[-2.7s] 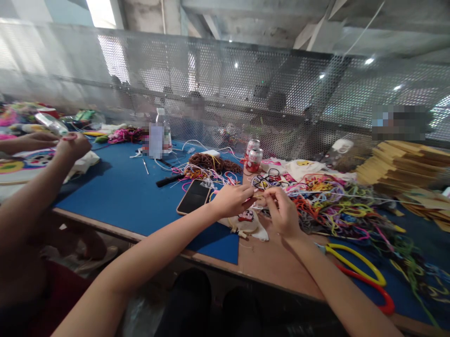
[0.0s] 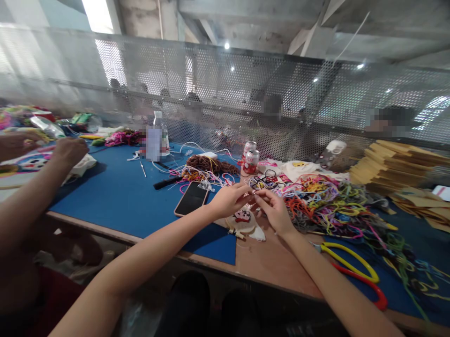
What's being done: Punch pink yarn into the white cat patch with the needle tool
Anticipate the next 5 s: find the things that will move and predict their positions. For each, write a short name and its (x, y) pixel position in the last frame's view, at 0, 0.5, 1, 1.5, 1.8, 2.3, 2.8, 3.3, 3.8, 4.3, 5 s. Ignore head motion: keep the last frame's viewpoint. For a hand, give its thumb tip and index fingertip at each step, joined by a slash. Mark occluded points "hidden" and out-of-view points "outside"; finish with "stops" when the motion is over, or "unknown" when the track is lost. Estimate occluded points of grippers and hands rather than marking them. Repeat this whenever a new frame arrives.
left hand: (251, 197)/(252, 195) (249, 199)/(247, 199) (249, 200)/(247, 199) (250, 200)/(247, 200) (247, 198)/(244, 199) (236, 179)/(235, 187) unknown
right hand: (255, 196)/(253, 197) (254, 198)/(251, 198) (253, 198)/(250, 200) (253, 198)/(253, 202) (256, 198)/(258, 204) (261, 193)/(261, 202) (245, 187)/(243, 190) (231, 191)/(231, 188) (230, 195)/(229, 193) (231, 195)/(230, 196) (232, 195)/(231, 199)

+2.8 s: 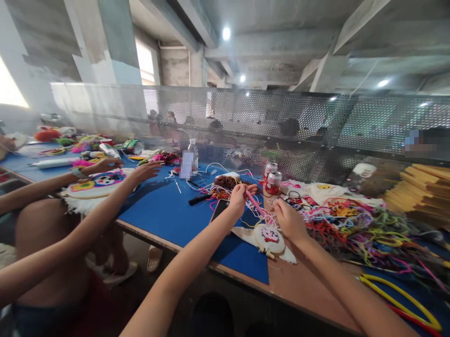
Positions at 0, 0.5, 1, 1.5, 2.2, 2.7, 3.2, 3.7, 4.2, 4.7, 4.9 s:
pink punch needle: hidden (254, 200) (252, 201) (252, 202) (251, 202) (254, 201) (258, 198) (269, 195) (305, 197) (308, 199) (310, 200)
right hand: (274, 205)/(271, 208) (261, 208)/(259, 206) (259, 212)/(257, 211) (260, 212)/(258, 213) (261, 213)/(260, 217) (265, 206)/(260, 205) (264, 205)/(260, 206) (276, 196)/(267, 205) (302, 189)/(297, 195) unknown

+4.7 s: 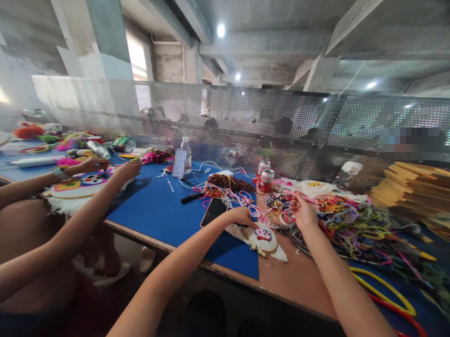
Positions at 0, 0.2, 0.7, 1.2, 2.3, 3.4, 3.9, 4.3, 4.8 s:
small embroidery hoop with white cat patch: (263, 238) (264, 234) (268, 210) (256, 206) (256, 205) (254, 206) stops
pink punch needle: (298, 197) (299, 198) (298, 196) (303, 198) (288, 192) (283, 204) (282, 205) (282, 205) (286, 204)
left hand: (258, 230)/(247, 227) (263, 225)/(249, 224) (263, 199)/(257, 201) (251, 196)/(249, 199) (253, 197)/(249, 199) (257, 207)/(250, 200) (259, 210)/(253, 201) (259, 210)/(251, 201) (260, 206)/(252, 201)

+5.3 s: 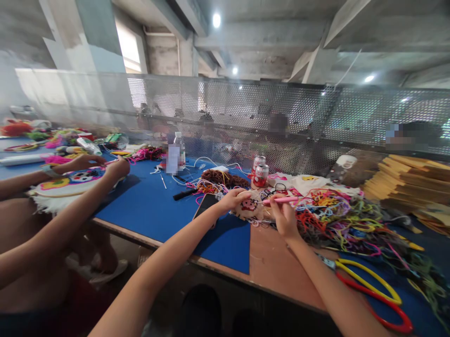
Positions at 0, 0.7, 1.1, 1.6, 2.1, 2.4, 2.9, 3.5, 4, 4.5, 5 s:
pink punch needle: (283, 200) (280, 202) (276, 203) (277, 204) (277, 204) (278, 203) (275, 205) (267, 207) (264, 211) (273, 204) (278, 197)
left hand: (252, 194)/(251, 198) (255, 198)/(251, 198) (255, 198)/(251, 199) (255, 198)/(251, 199) (255, 198)/(252, 198) (255, 198)/(252, 198) (255, 198)/(251, 199) (254, 199)/(251, 199) (256, 200)/(253, 201) (256, 210)/(256, 202) (246, 195)/(254, 201)
right hand: (272, 199)/(269, 202) (270, 202)/(267, 202) (267, 204)/(264, 204) (267, 203)/(265, 204) (267, 203)/(264, 204) (268, 203)/(265, 204) (266, 204)/(262, 204) (260, 207)/(257, 204) (258, 210)/(253, 206) (263, 206)/(262, 208) (267, 199)/(264, 200)

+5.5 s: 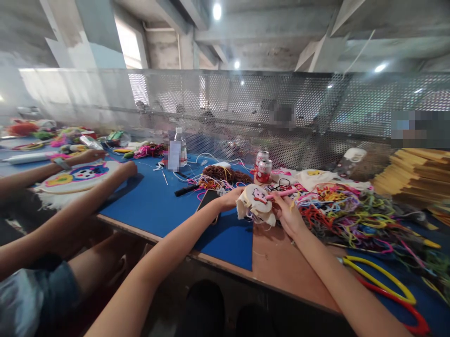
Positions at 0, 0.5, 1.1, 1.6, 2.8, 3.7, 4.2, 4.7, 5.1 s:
pink punch needle: (281, 195) (281, 196) (281, 196) (280, 196) (282, 195) (275, 197) (276, 196) (277, 196) (271, 200)
right hand: (273, 193)/(271, 196) (270, 194)/(269, 196) (269, 195)/(268, 197) (267, 196)/(268, 197) (270, 196)/(269, 197) (267, 200)/(266, 203) (268, 200)/(267, 200) (269, 199)/(267, 200) (264, 203)/(264, 204)

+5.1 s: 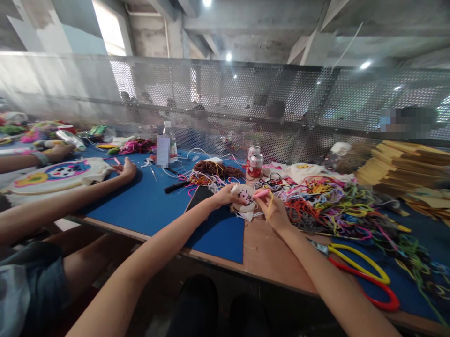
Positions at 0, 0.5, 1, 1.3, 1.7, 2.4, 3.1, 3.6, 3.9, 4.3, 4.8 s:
small embroidery hoop with white cat patch: (245, 199) (245, 198) (245, 199) (245, 199) (246, 200) (244, 202) (241, 202) (242, 204) (240, 209) stops
left hand: (249, 204)/(246, 194) (248, 204)/(247, 195) (248, 204)/(248, 195) (248, 204)/(247, 195) (248, 205)/(246, 195) (248, 202)/(247, 192) (246, 201)/(243, 193) (246, 203)/(243, 194) (247, 211)/(248, 203) stops

